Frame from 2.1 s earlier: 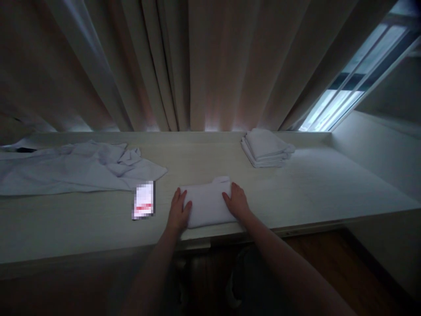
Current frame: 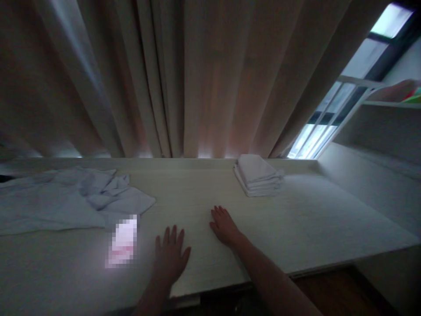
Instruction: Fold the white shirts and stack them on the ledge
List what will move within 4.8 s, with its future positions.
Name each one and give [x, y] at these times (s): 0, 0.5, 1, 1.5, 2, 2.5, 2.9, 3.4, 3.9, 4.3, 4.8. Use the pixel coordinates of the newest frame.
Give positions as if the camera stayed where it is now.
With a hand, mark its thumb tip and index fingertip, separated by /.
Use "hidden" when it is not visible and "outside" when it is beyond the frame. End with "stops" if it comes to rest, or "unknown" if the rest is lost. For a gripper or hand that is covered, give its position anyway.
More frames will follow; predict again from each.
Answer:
white collared long-sleeve shirt: [76, 201] [76, 201] [76, 201] [78, 204] [98, 195] [203, 206] [203, 208] [204, 219] [206, 223] [208, 224] [210, 224]
left hand: [187, 249]/[182, 232] [184, 258]/[179, 237] [101, 227]/[95, 221] [92, 217]/[90, 216] [150, 181]/[152, 175] [200, 206]/[202, 202] [177, 226]/[172, 213] [174, 230]/[175, 226] [165, 242]/[166, 241] [173, 243]/[180, 234] [171, 239]/[176, 236]
right hand: [211, 224]/[210, 212] [205, 239]/[205, 225] [206, 238]/[206, 225] [205, 239]/[205, 224] [205, 238]/[205, 224] [205, 235]/[208, 236] [208, 234]/[207, 234] [222, 221]/[221, 225] [190, 252]/[187, 246] [187, 255]/[181, 245] [208, 237]/[206, 228]

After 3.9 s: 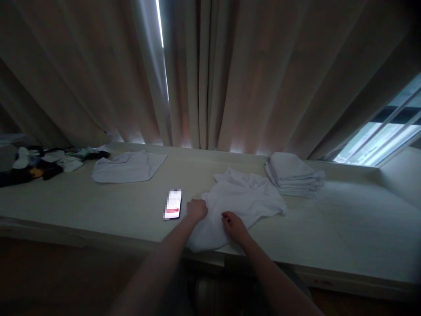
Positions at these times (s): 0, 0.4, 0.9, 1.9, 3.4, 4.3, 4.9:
white collared long-sleeve shirt: [237, 204] [240, 204] [242, 203] [235, 207] [250, 266] [252, 240] [246, 249]
left hand: [206, 209]/[205, 208] [213, 209]/[217, 205] [213, 204]/[216, 204] [224, 195]/[224, 182] [247, 90]/[233, 105] [208, 142]/[214, 140] [213, 143]/[206, 149]
right hand: [224, 219]/[222, 216] [223, 220]/[218, 212] [242, 209]/[239, 204] [241, 233]/[238, 215] outside/[390, 150] [397, 110]/[361, 114] [364, 191]/[321, 166]

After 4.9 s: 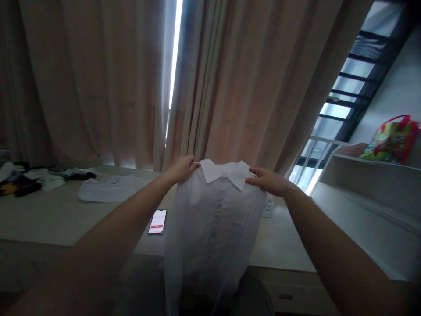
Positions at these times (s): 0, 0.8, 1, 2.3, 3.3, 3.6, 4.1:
white collared long-sleeve shirt: [214, 226] [213, 231] [211, 229] [213, 220] [209, 246] [209, 242] [207, 239]
left hand: [200, 164]/[196, 167] [187, 167]/[188, 170] [189, 163]/[187, 168] [193, 161]/[187, 162] [193, 192]/[190, 192] [194, 189]/[192, 189] [198, 198]/[197, 193]
right hand: [246, 180]/[239, 175] [257, 179]/[255, 181] [258, 176]/[255, 177] [245, 168]/[246, 171] [225, 197]/[228, 199] [224, 194]/[228, 196] [220, 198]/[222, 195]

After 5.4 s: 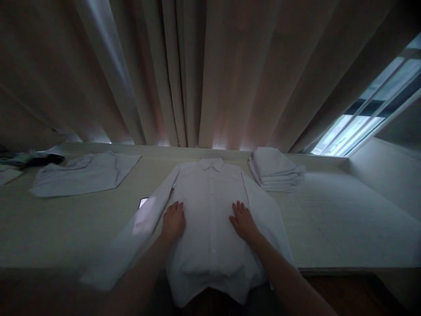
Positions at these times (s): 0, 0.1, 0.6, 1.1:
left hand: [182, 212]/[183, 204] [172, 221]/[175, 212] [173, 242]/[170, 244] [183, 236]/[191, 239]
right hand: [232, 217]/[234, 205] [236, 223]/[239, 211] [277, 238]/[271, 228] [264, 244]/[260, 242]

